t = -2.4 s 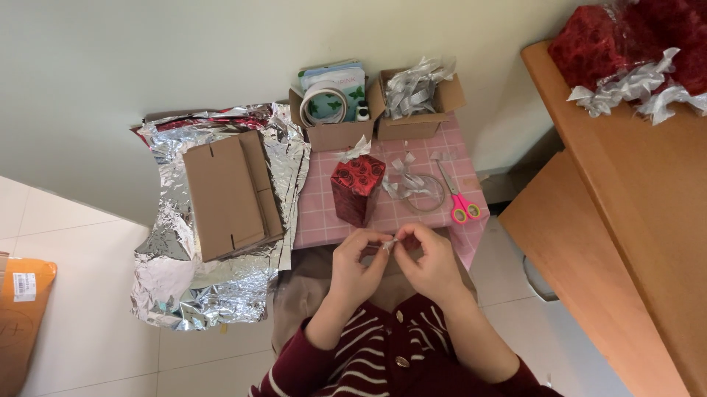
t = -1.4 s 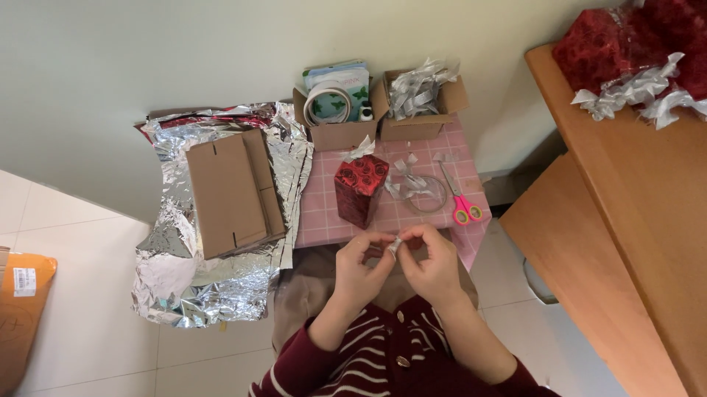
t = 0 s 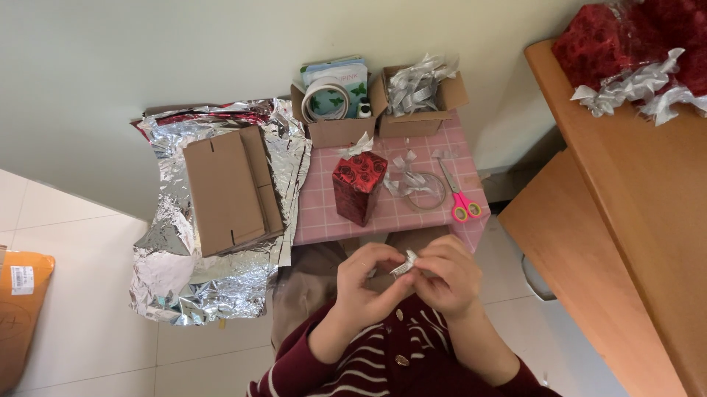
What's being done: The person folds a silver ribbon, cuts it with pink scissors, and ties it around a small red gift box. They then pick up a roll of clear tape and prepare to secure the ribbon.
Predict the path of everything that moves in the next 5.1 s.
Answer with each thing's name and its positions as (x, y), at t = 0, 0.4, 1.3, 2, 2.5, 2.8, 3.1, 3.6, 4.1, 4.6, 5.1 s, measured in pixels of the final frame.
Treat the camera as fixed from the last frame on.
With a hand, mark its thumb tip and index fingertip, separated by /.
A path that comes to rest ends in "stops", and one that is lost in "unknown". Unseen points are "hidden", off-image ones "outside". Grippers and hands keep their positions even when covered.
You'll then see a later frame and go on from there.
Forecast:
left hand: (413, 275)/(403, 261) (399, 263)/(398, 258) (399, 262)/(396, 261) (404, 267)/(399, 248) (404, 266)/(403, 253) (396, 265)/(394, 251) (396, 268)/(389, 243) (406, 270)/(399, 260) (404, 272)/(392, 252) (399, 275)/(393, 253) (393, 268)/(392, 268)
right hand: (407, 273)/(415, 262) (411, 266)/(407, 261) (404, 261)/(404, 256) (414, 253)/(415, 254) (416, 252)/(417, 257) (420, 252)/(426, 255) (421, 251)/(433, 255) (415, 255)/(435, 268) (406, 265)/(416, 240) (413, 254)/(420, 230) (422, 253)/(431, 229)

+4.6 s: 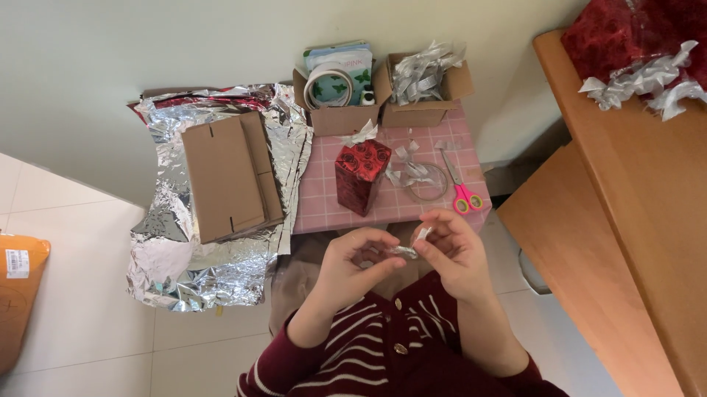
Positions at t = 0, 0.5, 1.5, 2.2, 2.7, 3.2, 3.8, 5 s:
small silver ribbon bow: (410, 250) (414, 245) (405, 248) (397, 247) (405, 256) (401, 253) (395, 249) (391, 238)
left hand: (403, 263)/(398, 241) (398, 256)/(396, 255) (397, 250)/(391, 251) (400, 249)/(397, 248) (401, 263)/(399, 260) (402, 263)/(395, 255) (382, 249)/(378, 246) (402, 246)/(381, 231)
right hand: (417, 243)/(424, 219) (426, 241)/(436, 218) (418, 245)/(424, 214) (398, 255)/(399, 247) (405, 261)/(414, 259) (406, 252)/(432, 252) (414, 262)/(414, 243) (410, 242)/(410, 243)

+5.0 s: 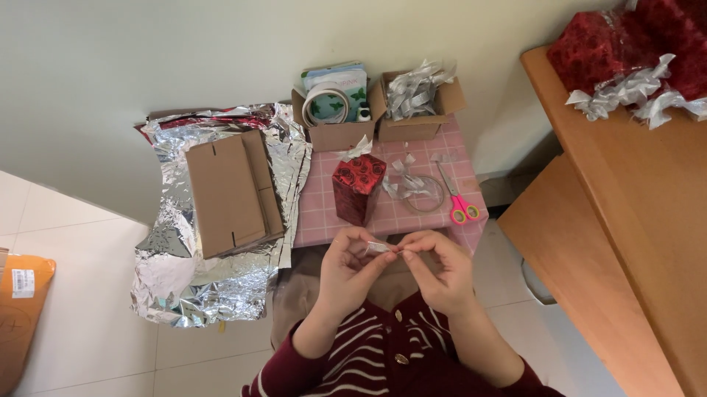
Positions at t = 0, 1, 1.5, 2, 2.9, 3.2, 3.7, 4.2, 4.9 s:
small silver ribbon bow: (384, 248) (395, 252) (393, 254) (398, 256) (392, 254) (392, 251) (397, 255) (402, 245) (402, 240)
left hand: (396, 255)/(375, 241) (394, 251)/(389, 247) (397, 261)/(385, 245) (401, 263)/(396, 255) (393, 259)/(379, 260) (392, 255)/(380, 258) (390, 254)/(380, 260) (400, 248)/(385, 250) (396, 243)/(372, 244)
right hand: (403, 251)/(404, 253) (410, 252)/(402, 252) (410, 255)/(406, 250) (406, 262)/(404, 254) (408, 256)/(402, 256) (404, 259)/(401, 254) (402, 261)/(404, 254) (409, 241)/(412, 237) (410, 239)/(419, 232)

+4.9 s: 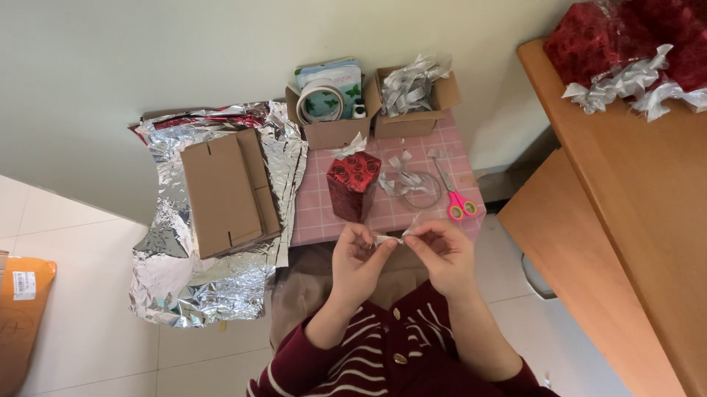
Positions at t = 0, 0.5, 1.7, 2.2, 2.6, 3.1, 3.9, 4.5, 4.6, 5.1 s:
small silver ribbon bow: (398, 238) (402, 234) (468, 168) (455, 157) (455, 153) (450, 151) (455, 157) (457, 179) (457, 183) (446, 202)
pink-handled scissors: (454, 197) (454, 197) (465, 180) (490, 172) (473, 166) (469, 173) (491, 154) (491, 170) (488, 174) (482, 193)
left hand: (392, 242)/(368, 243) (406, 243)/(386, 230) (467, 176)/(473, 172) (457, 163)/(453, 154) (457, 157)/(450, 149) (456, 152)/(447, 146) (459, 160)/(451, 150) (469, 180)/(461, 166) (467, 183)/(459, 168) (457, 209)/(452, 193)
right hand: (406, 237)/(414, 230) (406, 242)/(409, 221) (459, 204)/(463, 200) (491, 219)/(465, 190) (462, 209)/(455, 183) (455, 213)/(451, 190) (489, 193)/(464, 177) (461, 197)/(473, 183) (460, 197)/(472, 186) (452, 208)/(466, 197)

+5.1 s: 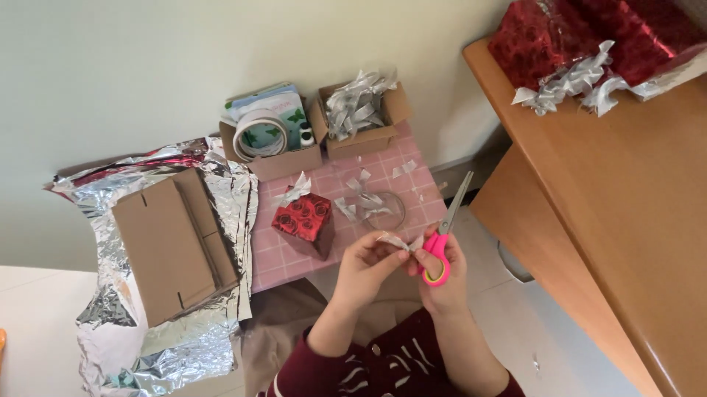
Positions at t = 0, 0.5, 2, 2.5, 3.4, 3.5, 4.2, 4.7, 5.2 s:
small silver ribbon bow: (404, 245) (345, 264) (343, 316) (342, 316) (335, 314) (334, 314) (376, 259) (387, 244) (387, 215)
pink-handled scissors: (440, 237) (404, 268) (392, 346) (390, 346) (396, 336) (397, 335) (414, 266) (422, 228) (417, 206)
left hand: (417, 255)/(409, 237) (353, 277)/(348, 272) (338, 323)/(344, 329) (337, 322)/(338, 331) (336, 321)/(345, 322) (336, 322)/(345, 320) (374, 260)/(370, 256) (384, 245)/(379, 245) (386, 218)/(378, 221)
right hand: (413, 249)/(426, 234) (383, 296)/(390, 262) outside/(375, 340) outside/(373, 342) (397, 382)/(381, 337) (399, 381)/(381, 335) (402, 301)/(400, 256) (416, 251)/(427, 219) (423, 223)/(428, 220)

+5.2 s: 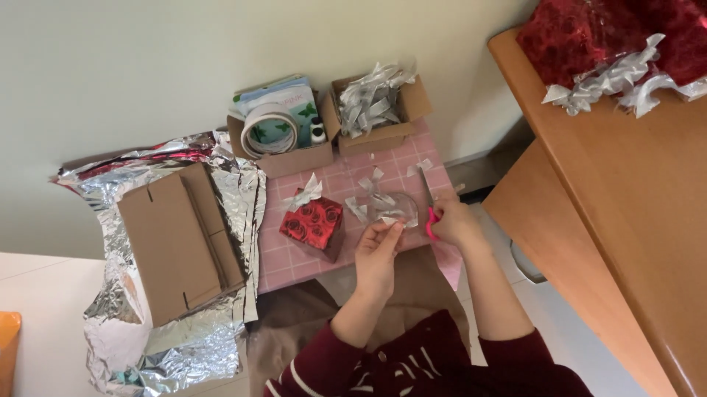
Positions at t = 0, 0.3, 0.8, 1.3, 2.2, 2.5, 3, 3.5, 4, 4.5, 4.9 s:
small silver ribbon bow: (400, 222) (402, 212) (382, 260) (300, 237) (293, 200) (293, 195) (294, 192) (295, 192) (288, 193) (290, 196) (295, 194)
pink-handled scissors: (431, 210) (425, 210) (405, 196) stops
left hand: (398, 225)/(390, 228) (402, 215)/(394, 220) (378, 266)/(363, 270) (286, 244)/(283, 245) (285, 212)/(276, 221) (283, 208)/(284, 202) (279, 207)/(288, 198) (284, 205)/(288, 199) (284, 208)/(290, 204) (285, 199)/(274, 202) (284, 200)/(272, 203)
right hand: (436, 228)/(441, 225) (423, 234)/(430, 226) (382, 269)/(375, 255) (313, 241)/(308, 235) (307, 196)/(304, 189) (310, 192)/(305, 189) (317, 206)/(313, 201) (305, 215)/(299, 203) (298, 199)/(291, 186) (298, 199)/(291, 189) (296, 198)/(294, 192)

